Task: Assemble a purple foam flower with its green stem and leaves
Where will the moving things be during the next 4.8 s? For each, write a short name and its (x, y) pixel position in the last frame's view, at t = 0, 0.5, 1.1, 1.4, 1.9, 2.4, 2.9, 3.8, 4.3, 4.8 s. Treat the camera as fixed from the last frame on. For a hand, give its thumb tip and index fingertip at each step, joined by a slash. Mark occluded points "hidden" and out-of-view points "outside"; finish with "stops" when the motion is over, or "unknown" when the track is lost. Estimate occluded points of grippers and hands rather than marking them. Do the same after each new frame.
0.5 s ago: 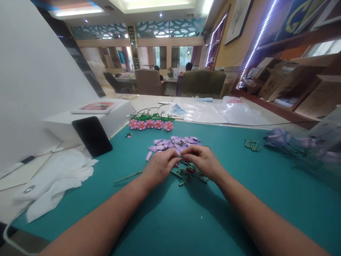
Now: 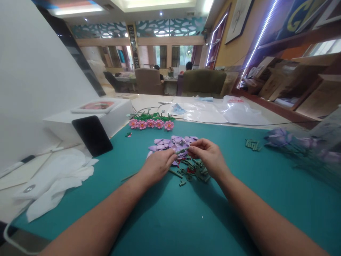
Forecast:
long green flower stem: (152, 166) (153, 168) (164, 167) (163, 168) (162, 170) (157, 168) (155, 169) stops
left hand: (177, 155)/(175, 161) (177, 156)/(174, 165) (185, 167)/(181, 173) (186, 167)/(182, 174) (186, 169)/(185, 173) (180, 160)/(182, 159) (177, 158)/(179, 162) (176, 158)/(180, 157) stops
right hand: (187, 147)/(191, 147) (185, 146)/(189, 148) (194, 137)/(188, 149) (189, 142)/(184, 153) (188, 142)/(185, 151) (191, 147)/(193, 150) (200, 170)/(197, 172) (203, 167)/(198, 169) (202, 172)/(198, 173) (203, 171)/(199, 173)

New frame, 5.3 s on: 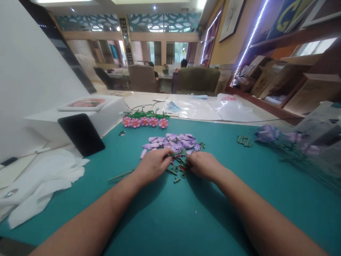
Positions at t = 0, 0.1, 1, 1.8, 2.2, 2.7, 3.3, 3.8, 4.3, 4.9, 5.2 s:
long green flower stem: (147, 166) (146, 165) (145, 167) (143, 167) (141, 166) (141, 166) (141, 167) stops
right hand: (195, 167)/(191, 167) (195, 166)/(190, 167) (186, 159)/(182, 157) (181, 152)/(178, 156) (181, 154)/(179, 158) (181, 157)/(178, 160) (180, 148)/(181, 153) (177, 153)/(180, 158) (176, 153)/(181, 160) (210, 132)/(207, 131) (210, 138)/(203, 135)

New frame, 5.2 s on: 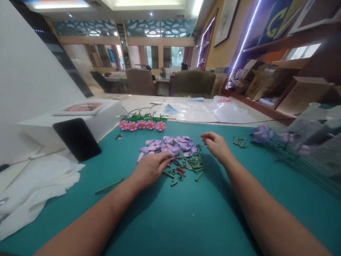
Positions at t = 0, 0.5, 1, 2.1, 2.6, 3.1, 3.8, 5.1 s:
small green calyx piece: (199, 147) (198, 147) (191, 141) (178, 150) (177, 150) (175, 152) (174, 152) (172, 150)
right hand: (206, 140)/(200, 137) (202, 151)/(194, 145) (188, 143)/(190, 140) (176, 150)/(176, 148) (175, 152)/(176, 150) (173, 154)/(174, 153) (174, 152)/(178, 153) (188, 163)/(185, 167)

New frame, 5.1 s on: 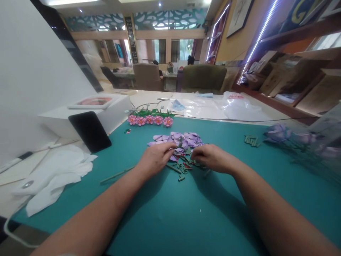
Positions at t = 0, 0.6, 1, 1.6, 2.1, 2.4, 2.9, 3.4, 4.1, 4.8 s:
small green calyx piece: (181, 145) (181, 146) (181, 147) (180, 147) (181, 148) (181, 148) (178, 150) (177, 153) stops
left hand: (173, 150)/(177, 148) (173, 151)/(178, 148) (174, 152)/(178, 149) (172, 151)/(177, 150) (173, 151)/(174, 155) (173, 150)/(173, 156) (169, 151)/(170, 156) stops
right hand: (196, 159)/(192, 163) (193, 167)/(187, 169) (191, 168)/(187, 169) (190, 162)/(189, 163) (185, 144)/(187, 142) (183, 143)/(186, 143) (185, 148)/(182, 149) (183, 151)/(178, 154) stops

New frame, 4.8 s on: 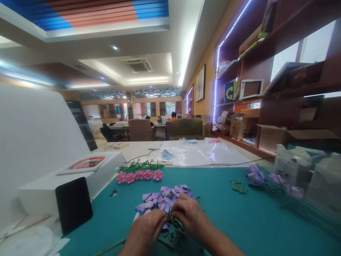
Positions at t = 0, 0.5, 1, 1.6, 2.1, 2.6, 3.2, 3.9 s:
long green flower stem: (134, 237) (134, 236) (127, 244) (130, 242) (141, 237) (155, 219) (158, 209) (161, 207)
small green calyx piece: (169, 218) (169, 217) (170, 212) (172, 215) (179, 201) (179, 192) (174, 184) (174, 183)
left hand: (162, 218)/(162, 227) (162, 219)/(163, 227) (164, 216)/(165, 223) (166, 220)/(168, 224) (166, 223)/(170, 213) (164, 219)/(166, 224) (163, 213)/(165, 201) (165, 213)/(163, 208)
right hand: (175, 213)/(171, 219) (175, 213)/(172, 220) (176, 205)/(173, 208) (176, 210)/(176, 214) (181, 201)/(180, 204) (187, 190)/(186, 189) (188, 193)/(187, 194) (186, 202)/(184, 204)

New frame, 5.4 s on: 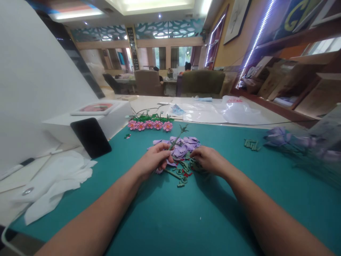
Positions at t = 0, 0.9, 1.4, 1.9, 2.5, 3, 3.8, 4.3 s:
long green flower stem: (169, 150) (169, 149) (169, 148) (170, 148) (171, 148) (171, 148) (172, 150) (175, 155)
small green calyx piece: (183, 129) (182, 128) (182, 128) (182, 128) (183, 129) (183, 129) (186, 131) (191, 137)
left hand: (172, 152)/(171, 149) (171, 151)/(170, 149) (171, 151)/(171, 149) (172, 151)/(170, 149) (173, 152)/(172, 150) (173, 152)/(173, 150) (175, 154)/(174, 151) (176, 157)/(177, 155)
right hand: (195, 157)/(189, 158) (202, 153)/(196, 152) (206, 149)/(200, 149) (206, 151)/(199, 151) (195, 158)/(188, 156) (195, 159)/(186, 154) (194, 159)/(193, 162) (194, 162)/(192, 164)

